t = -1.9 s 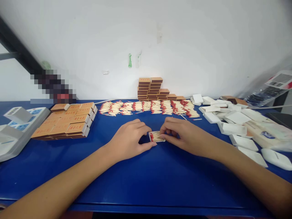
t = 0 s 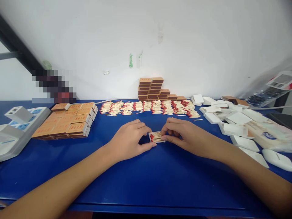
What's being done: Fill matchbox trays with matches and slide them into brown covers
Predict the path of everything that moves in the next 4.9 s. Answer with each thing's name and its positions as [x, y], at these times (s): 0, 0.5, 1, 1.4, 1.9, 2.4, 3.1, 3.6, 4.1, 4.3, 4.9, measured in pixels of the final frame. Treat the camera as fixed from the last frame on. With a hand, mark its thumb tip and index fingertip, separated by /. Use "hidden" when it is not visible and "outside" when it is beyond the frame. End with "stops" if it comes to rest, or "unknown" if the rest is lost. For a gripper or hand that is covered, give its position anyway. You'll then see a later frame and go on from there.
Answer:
red-tipped match: [170, 120] [170, 120] [170, 120] [174, 119] [167, 124] [158, 136] hidden hidden hidden hidden hidden
red-tipped match: hidden hidden hidden hidden hidden hidden hidden [179, 118] [179, 117] [175, 117] [156, 136]
right hand: [163, 135]/[164, 138] [173, 120]/[174, 122] [175, 117]/[183, 125] [175, 122]/[178, 125] [173, 123]/[175, 127] [163, 135]/[167, 137] [185, 117]/[187, 119] [183, 117]/[187, 120] [182, 116]/[186, 120] [180, 116]/[182, 120] [163, 135]/[163, 137]

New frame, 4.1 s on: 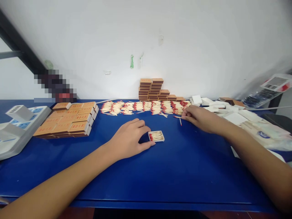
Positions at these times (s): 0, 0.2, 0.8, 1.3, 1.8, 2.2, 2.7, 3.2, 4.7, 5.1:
red-tipped match: [178, 117] [175, 116] [156, 135] hidden hidden hidden hidden hidden hidden hidden
red-tipped match: [181, 122] [181, 122] [181, 122] [181, 122] [179, 120] [180, 117] [177, 118] [156, 134] hidden hidden
right hand: [181, 116]/[185, 120] [179, 116]/[181, 120] [163, 134]/[163, 136] [181, 117]/[188, 122] [181, 119]/[184, 122] [180, 116]/[182, 118] [179, 117]/[181, 121] [161, 133]/[161, 136] [181, 114]/[183, 116] [181, 115]/[184, 118]

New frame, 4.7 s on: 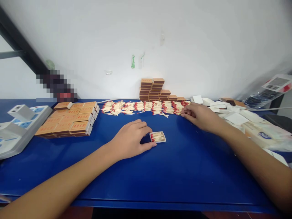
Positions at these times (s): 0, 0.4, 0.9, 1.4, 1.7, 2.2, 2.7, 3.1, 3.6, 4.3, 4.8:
pair of red-tipped matches: hidden hidden [180, 116] [177, 119] [176, 120] [177, 122] [175, 122] [173, 124] [158, 135] hidden hidden
right hand: [182, 114]/[184, 116] [182, 115]/[185, 118] [182, 116]/[185, 119] [180, 118]/[183, 120] [180, 118]/[183, 121] [181, 120]/[186, 123] [178, 121]/[182, 124] [174, 122]/[178, 126] [161, 133]/[164, 135] [181, 114]/[183, 116] [179, 115]/[179, 115]

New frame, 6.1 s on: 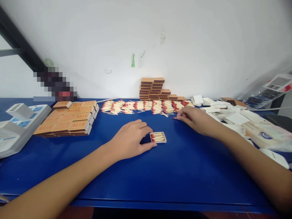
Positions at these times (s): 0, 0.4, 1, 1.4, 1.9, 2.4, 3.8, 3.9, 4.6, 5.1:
red-tipped match: [176, 118] [161, 129] hidden hidden hidden hidden hidden hidden hidden hidden
red-tipped match: hidden hidden hidden hidden hidden hidden [173, 118] [172, 120] [158, 132] [158, 134]
right hand: [176, 116]/[180, 119] [165, 126]/[165, 129] [169, 125]/[170, 128] [185, 114]/[187, 116] [184, 114]/[185, 115] [183, 114]/[185, 116] [177, 117]/[179, 120] [177, 119]/[178, 122] [165, 130]/[165, 133] [165, 134]/[163, 136]

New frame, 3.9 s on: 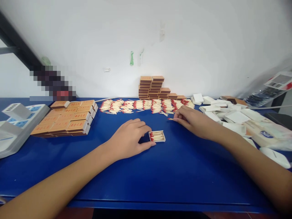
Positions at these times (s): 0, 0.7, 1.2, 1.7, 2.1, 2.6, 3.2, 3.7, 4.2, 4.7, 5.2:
red-tipped match: [172, 119] [157, 132] [157, 134] hidden hidden hidden hidden hidden hidden hidden hidden
red-tipped match: hidden hidden hidden hidden [163, 115] [164, 117] [163, 120] [164, 121] [164, 121] [156, 136] hidden
right hand: [176, 118]/[178, 121] [164, 130]/[164, 133] [164, 134]/[163, 136] [167, 121]/[169, 123] [168, 115]/[171, 118] [168, 115]/[170, 117] [167, 119]/[169, 121] [168, 120]/[169, 122] [167, 120]/[169, 123] [161, 135]/[162, 138] [159, 134]/[157, 136]

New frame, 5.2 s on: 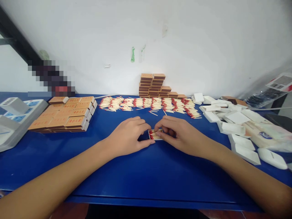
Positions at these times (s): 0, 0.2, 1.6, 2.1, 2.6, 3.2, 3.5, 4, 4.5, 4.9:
right hand: [158, 132]/[155, 134] [158, 134]/[152, 140] [166, 132]/[157, 133] [170, 130]/[164, 132] [168, 132]/[159, 134] [166, 136]/[152, 136] [171, 126]/[162, 127] [209, 98]/[213, 103] [182, 94]/[189, 98] [182, 91]/[190, 96]

